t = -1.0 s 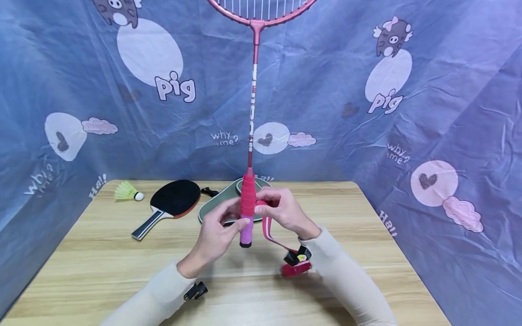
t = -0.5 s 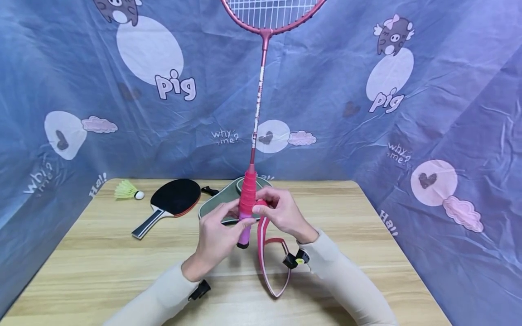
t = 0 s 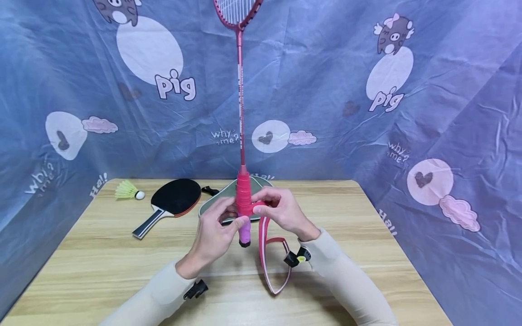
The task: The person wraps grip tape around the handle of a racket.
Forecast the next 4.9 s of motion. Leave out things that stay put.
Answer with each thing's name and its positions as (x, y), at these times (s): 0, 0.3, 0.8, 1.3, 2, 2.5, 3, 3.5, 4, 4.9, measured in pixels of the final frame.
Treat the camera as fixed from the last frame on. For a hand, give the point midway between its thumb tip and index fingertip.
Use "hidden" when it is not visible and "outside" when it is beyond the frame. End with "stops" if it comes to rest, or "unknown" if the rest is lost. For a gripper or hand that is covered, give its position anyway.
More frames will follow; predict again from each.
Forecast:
pink badminton racket: (241, 101) (248, 101) (235, 103) (222, 102) (235, 110) (241, 109) (230, 115) (231, 118) (233, 121) (222, 119)
right hand: (255, 208) (254, 208) (253, 209) (253, 208) (253, 213) (255, 213) (256, 216) (255, 216) (254, 222) (257, 224)

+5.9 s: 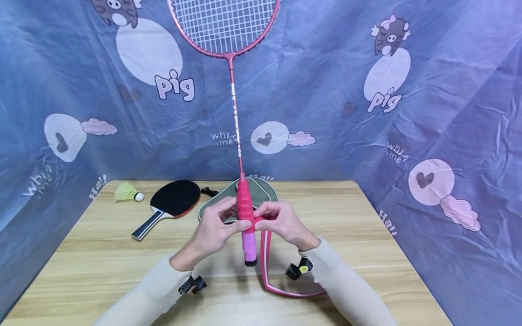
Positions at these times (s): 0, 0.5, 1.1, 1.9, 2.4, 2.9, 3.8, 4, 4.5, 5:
pink badminton racket: (236, 116) (233, 112) (228, 115) (243, 108) (254, 106) (244, 105) (245, 106) (251, 103) (277, 101) (257, 105)
red grip tape: (265, 240) (265, 240) (265, 238) (268, 241) (266, 241) (267, 242) (268, 240) (266, 240) (275, 248) (274, 247)

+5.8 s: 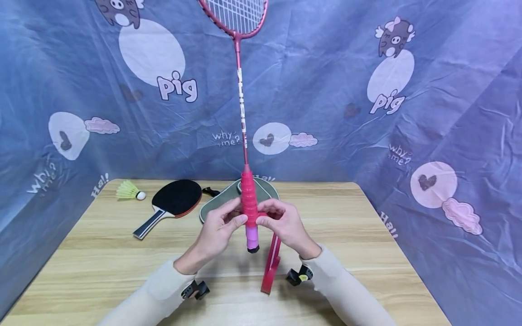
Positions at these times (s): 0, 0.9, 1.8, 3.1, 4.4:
pink badminton racket: (242, 103) (256, 101) (259, 98) (215, 101) (249, 99)
red grip tape: (275, 244) (275, 243) (269, 240) (275, 244) (264, 232)

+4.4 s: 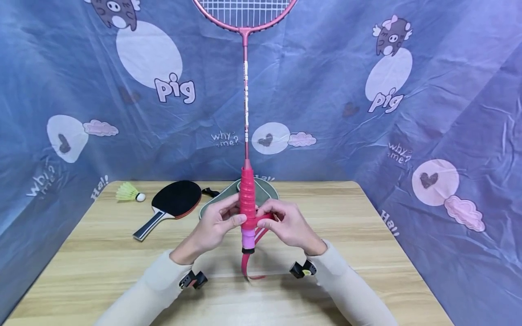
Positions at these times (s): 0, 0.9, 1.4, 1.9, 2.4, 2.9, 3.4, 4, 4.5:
pink badminton racket: (246, 98) (251, 98) (259, 98) (254, 92) (250, 95) (254, 94) (268, 92) (266, 87) (268, 82)
red grip tape: (263, 231) (266, 238) (267, 235) (271, 237) (274, 240) (275, 239) (270, 237) (269, 233) (272, 232)
left hand: (255, 209) (258, 210) (259, 210) (263, 215) (264, 219) (261, 214) (263, 212) (256, 204) (256, 203)
right hand: (260, 224) (260, 222) (266, 219) (266, 216) (265, 217) (266, 215) (268, 215) (265, 212) (264, 210)

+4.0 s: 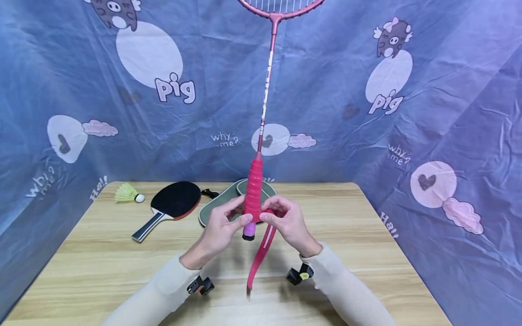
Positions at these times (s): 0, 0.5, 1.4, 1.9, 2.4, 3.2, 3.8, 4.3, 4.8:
pink badminton racket: (267, 89) (269, 84) (239, 89) (252, 86) (231, 87) (233, 88) (254, 84) (224, 91) (255, 88)

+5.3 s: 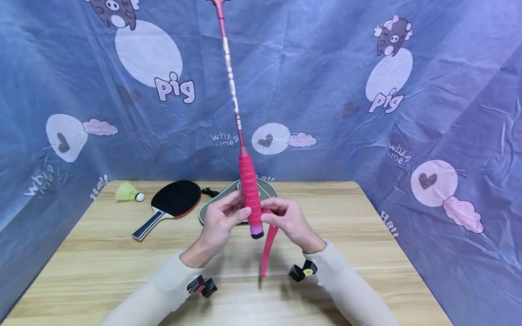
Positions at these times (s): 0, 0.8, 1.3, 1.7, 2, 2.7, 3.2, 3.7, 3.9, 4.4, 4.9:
pink badminton racket: (232, 79) (230, 83) (244, 84) (233, 81) (219, 84) (214, 86) (247, 78) (230, 73) (232, 77) (248, 80) (239, 78)
red grip tape: (272, 232) (271, 234) (268, 235) (266, 232) (264, 227) (264, 230) (265, 232) (265, 229) (263, 229) (258, 228) (262, 228)

